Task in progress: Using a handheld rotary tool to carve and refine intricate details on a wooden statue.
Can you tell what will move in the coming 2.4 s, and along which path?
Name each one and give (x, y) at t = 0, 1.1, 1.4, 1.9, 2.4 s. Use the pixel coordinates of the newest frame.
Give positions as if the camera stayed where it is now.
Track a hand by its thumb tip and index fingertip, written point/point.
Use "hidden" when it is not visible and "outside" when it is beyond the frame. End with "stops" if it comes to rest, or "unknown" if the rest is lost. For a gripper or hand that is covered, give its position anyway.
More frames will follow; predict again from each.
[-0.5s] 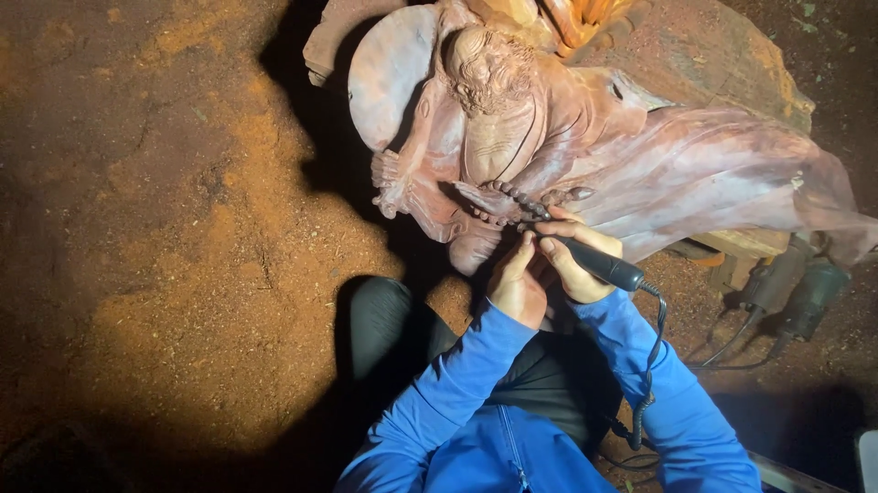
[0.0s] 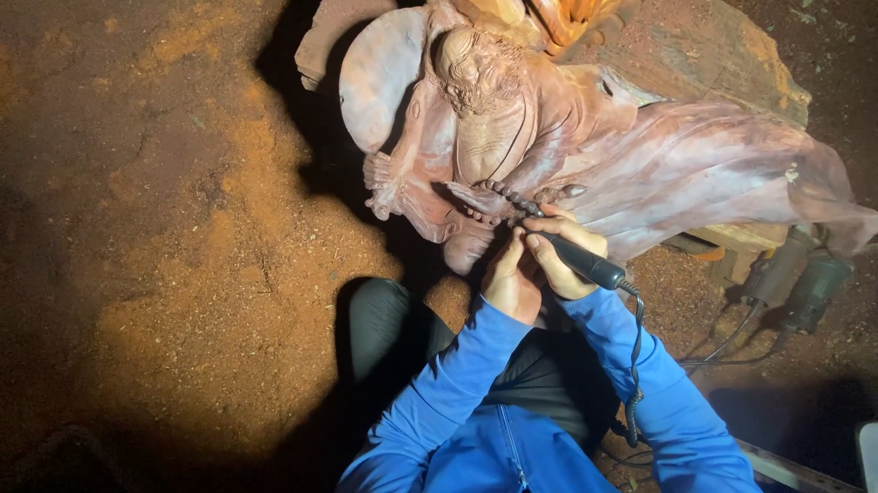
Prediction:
black handheld rotary tool: (583, 262) (577, 294) (561, 294) stops
left hand: (518, 230)/(525, 230) (516, 236)/(536, 234) (512, 242)/(526, 234) stops
right hand: (531, 235)/(529, 228) (528, 262)/(527, 250) (518, 261)/(519, 250) stops

